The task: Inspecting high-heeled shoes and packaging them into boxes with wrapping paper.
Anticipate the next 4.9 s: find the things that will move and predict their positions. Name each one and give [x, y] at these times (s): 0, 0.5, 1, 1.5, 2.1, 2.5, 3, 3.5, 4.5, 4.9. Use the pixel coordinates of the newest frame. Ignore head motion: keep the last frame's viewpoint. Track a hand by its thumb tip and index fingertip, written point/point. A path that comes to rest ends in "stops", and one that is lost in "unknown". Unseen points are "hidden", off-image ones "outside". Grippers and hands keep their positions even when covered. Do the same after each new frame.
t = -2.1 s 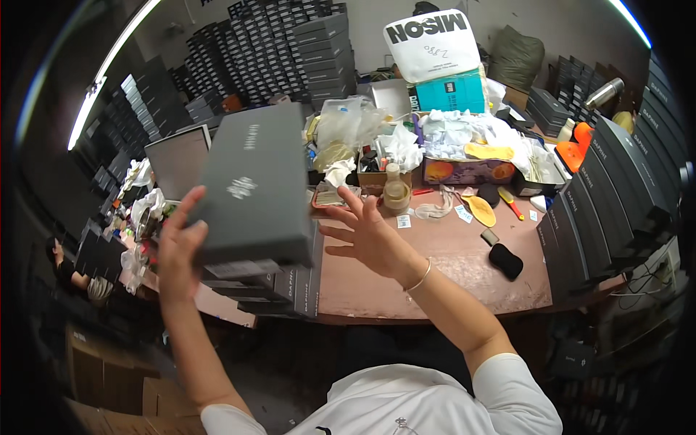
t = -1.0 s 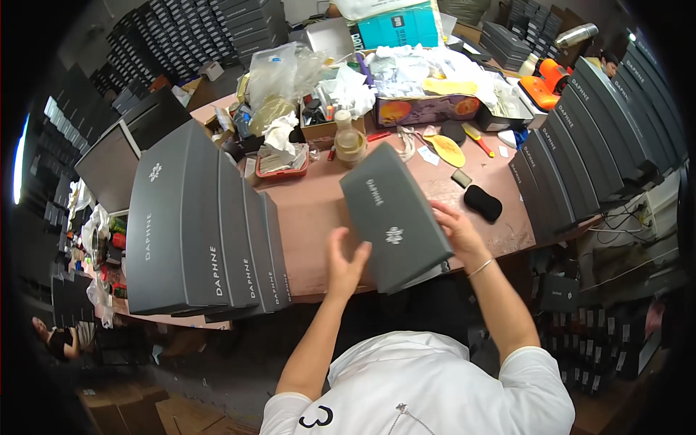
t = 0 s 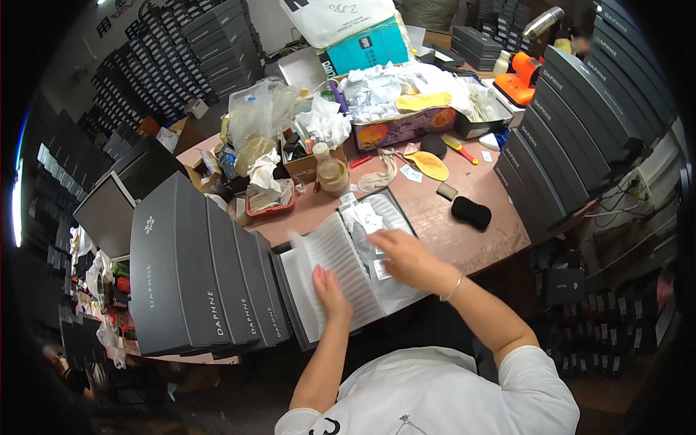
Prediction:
white ribbed foam sheet: [332, 272] [331, 269] [322, 268] [322, 268] [322, 268] [363, 261] [407, 248] [393, 256] [390, 239] [390, 239]
white paper tags: [364, 217] [358, 215] [363, 274] [345, 278] [403, 212] [352, 250] hidden hidden hidden hidden
black high-heeled shoe: hidden hidden hidden hidden hidden hidden [395, 247] [395, 247] [370, 242] [359, 288]
black high-heeled shoe: hidden [383, 245] [383, 245] [388, 254] [443, 210] stops
white translucent shoe bag: hidden hidden hidden hidden hidden hidden [398, 250] [398, 250] [373, 249] [364, 283]
white translucent shoe bag: [386, 261] [386, 261] [379, 241] [388, 254] [446, 207] stops
left hand: [343, 269]/[331, 259] [380, 271]/[381, 263] [341, 263]/[361, 255] [339, 257]/[349, 257] [403, 221]/[392, 207] [359, 236]/[361, 235] [384, 262]/[367, 245] [361, 259]/[356, 259] [344, 275]/[347, 264] [350, 267]/[356, 257]
right hand: [384, 268]/[365, 246] [382, 223]/[367, 208] [392, 278]/[384, 248] [391, 263]/[388, 263] [445, 213]/[447, 213] [405, 251]/[404, 243] [482, 230]/[477, 225] [404, 258]/[404, 223] [377, 218]/[373, 194] [393, 246]/[395, 234]

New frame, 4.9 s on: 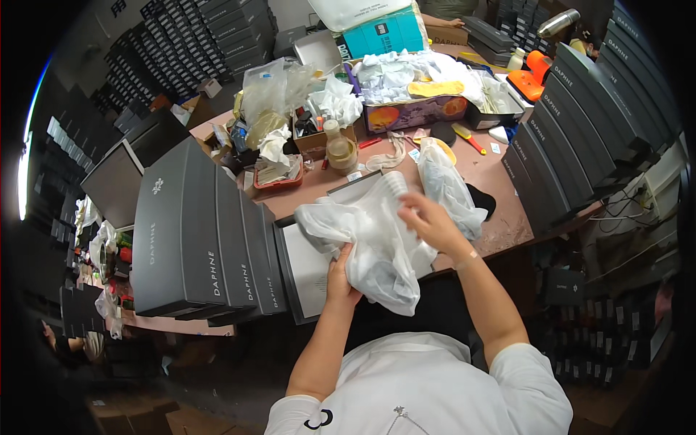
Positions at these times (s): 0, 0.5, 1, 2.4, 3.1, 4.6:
black high-heeled shoe: [359, 256] [336, 246] [344, 253] [406, 238] [423, 232] [350, 261]
white translucent shoe bag: [364, 250] [355, 246] [360, 253] [400, 239] [264, 242] [315, 202]
white paper shoe stuffing: hidden hidden hidden hidden [388, 234] [380, 214]
left hand: [352, 241]/[359, 233] [312, 240]/[325, 231] [323, 251]/[322, 235] [351, 208]/[366, 198] [142, 175]/[153, 155] [295, 253]/[327, 258]
right hand: [396, 222]/[399, 210] [430, 259]/[424, 273] [420, 270]/[405, 280] [428, 278]/[416, 250] [427, 235]/[413, 229] [366, 245]/[371, 224]

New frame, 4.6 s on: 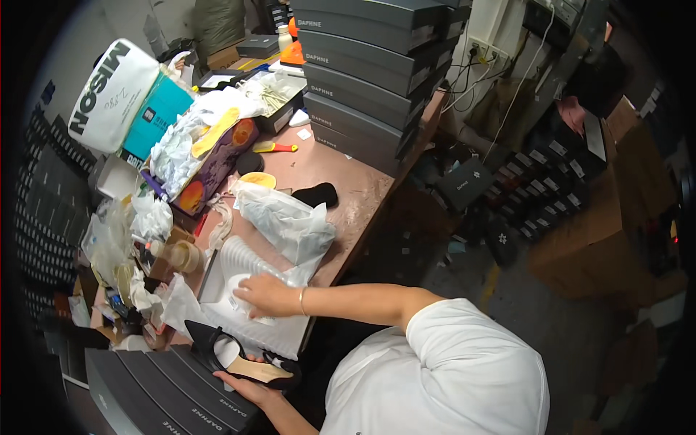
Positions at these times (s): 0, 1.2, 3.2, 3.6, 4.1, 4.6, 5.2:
black high-heeled shoe: [241, 357] [272, 362] [271, 362] [273, 362] [269, 365] [269, 364] [279, 383]
white paper shoe stuffing: [239, 291] [238, 307] [256, 298] [241, 310] [252, 297] [245, 367] hidden
white shoe toe insert: [226, 350] hidden [257, 356] [258, 363] hidden hidden hidden
left hand: [214, 373]/[238, 356] [247, 384]/[250, 359] [259, 368]/[267, 358] [255, 370]/[269, 355] [257, 373]/[259, 367] [257, 369]/[259, 358] [287, 387]/[268, 366]
right hand: [252, 324]/[239, 306] [247, 376]/[236, 371] [255, 300]/[249, 290] [258, 356]/[236, 356] [265, 305]/[250, 287] [272, 360]/[253, 356] [262, 369]/[236, 341]

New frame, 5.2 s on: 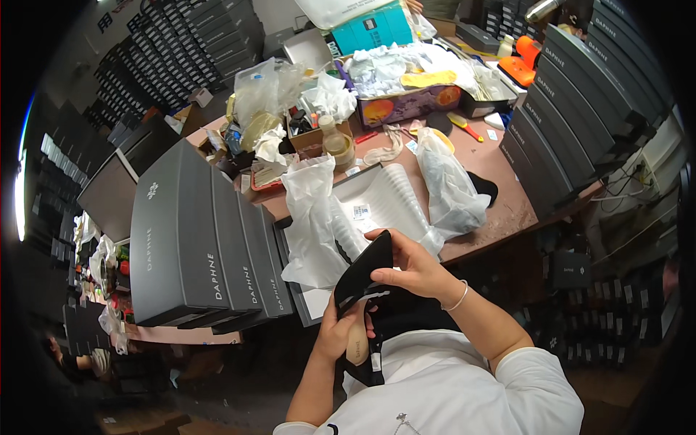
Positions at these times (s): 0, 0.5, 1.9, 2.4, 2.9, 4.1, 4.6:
black high-heeled shoe: [363, 302] [405, 302] hidden hidden [441, 215] [425, 259] [426, 250]
white shoe toe insert: hidden hidden hidden hidden [441, 206] [425, 243] hidden
left hand: [357, 312]/[356, 283] [386, 313]/[390, 289] [444, 210]/[429, 229] [456, 210]/[439, 230] [450, 207]/[434, 224] [429, 244]/[418, 252] [432, 245]/[419, 249]
right hand: [376, 278]/[368, 239] [455, 245]/[425, 256] [622, 254]/[620, 252] [614, 245]/[615, 244] [621, 262]/[619, 263] [622, 258]/[621, 257] [606, 249]/[608, 248]

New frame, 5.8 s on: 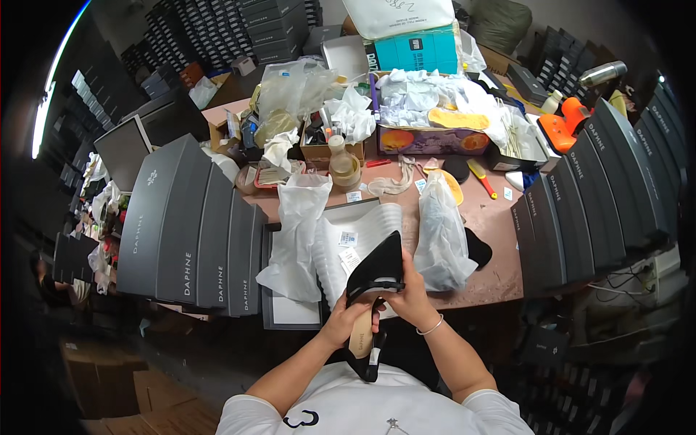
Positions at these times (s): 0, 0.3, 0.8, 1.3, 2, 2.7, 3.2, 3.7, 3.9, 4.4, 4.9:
black high-heeled shoe: [372, 299] [345, 313] [300, 284] [308, 267] [326, 215] [306, 248] [285, 272] [300, 259] [311, 255] [283, 249] [283, 249]
black high-heeled shoe: [442, 234] [442, 234] [442, 234] [442, 234] [442, 234] [442, 234] [442, 234] [442, 234] [442, 234] [450, 236] [364, 265]
white translucent shoe bag: [442, 234] [442, 234] [442, 234] [442, 234] [442, 234] [442, 234] [442, 234] [442, 234] [442, 234] [450, 235] [373, 265]
black oval sponge: [478, 250] [478, 250] [478, 250] [478, 250] [482, 183] [390, 275] [329, 317] [434, 251] [483, 222] [482, 241] [482, 241]
left hand: [367, 303]/[378, 292] [346, 308]/[355, 301] [315, 282]/[346, 272] [303, 273]/[327, 270] [333, 203]/[339, 197] [312, 236]/[320, 222] [295, 280]/[310, 258] [312, 283]/[327, 265] [315, 277]/[334, 265] [317, 272]/[309, 247] [345, 299]/[355, 283]
right hand: [376, 289]/[394, 243] [353, 310]/[366, 263] [323, 332]/[319, 315] [340, 303]/[333, 291] [482, 195]/[489, 178] [391, 296]/[379, 282] [343, 343]/[324, 330] [445, 270]/[440, 252] [480, 231]/[487, 219] [444, 254]/[452, 253] [394, 283]/[401, 257]

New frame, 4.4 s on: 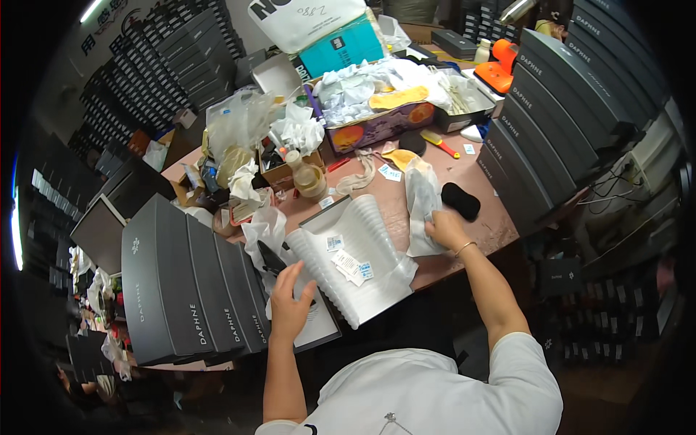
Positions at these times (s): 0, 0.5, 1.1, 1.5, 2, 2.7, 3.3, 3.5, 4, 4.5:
black high-heeled shoe: [425, 207] [352, 260] [355, 299] [432, 194] [344, 307] [309, 307] [322, 309] [299, 300] [321, 297] [304, 300]
white translucent shoe bag: [425, 207] [362, 257] [333, 332] [312, 230] [331, 245] stops
white paper shoe stuffing: hidden hidden hidden [442, 204] [348, 285] [325, 284] [308, 283] [302, 282] [314, 280] [336, 262]
left hand: [314, 285]/[298, 265] [348, 299]/[352, 282] [274, 294]/[313, 294] [319, 282]/[326, 262] [321, 280]/[362, 287] [280, 307]/[302, 288] [284, 294]/[312, 287] [271, 285]/[299, 283] [285, 288]/[320, 281] [267, 296]/[302, 283]
right hand: [427, 226]/[435, 223] [386, 267]/[382, 239] [377, 297]/[364, 268] [450, 223]/[451, 219] [363, 269]/[357, 246] [310, 318]/[293, 293] [311, 313]/[301, 283] [320, 301]/[310, 281] [322, 291]/[319, 281] [327, 294]/[322, 275]

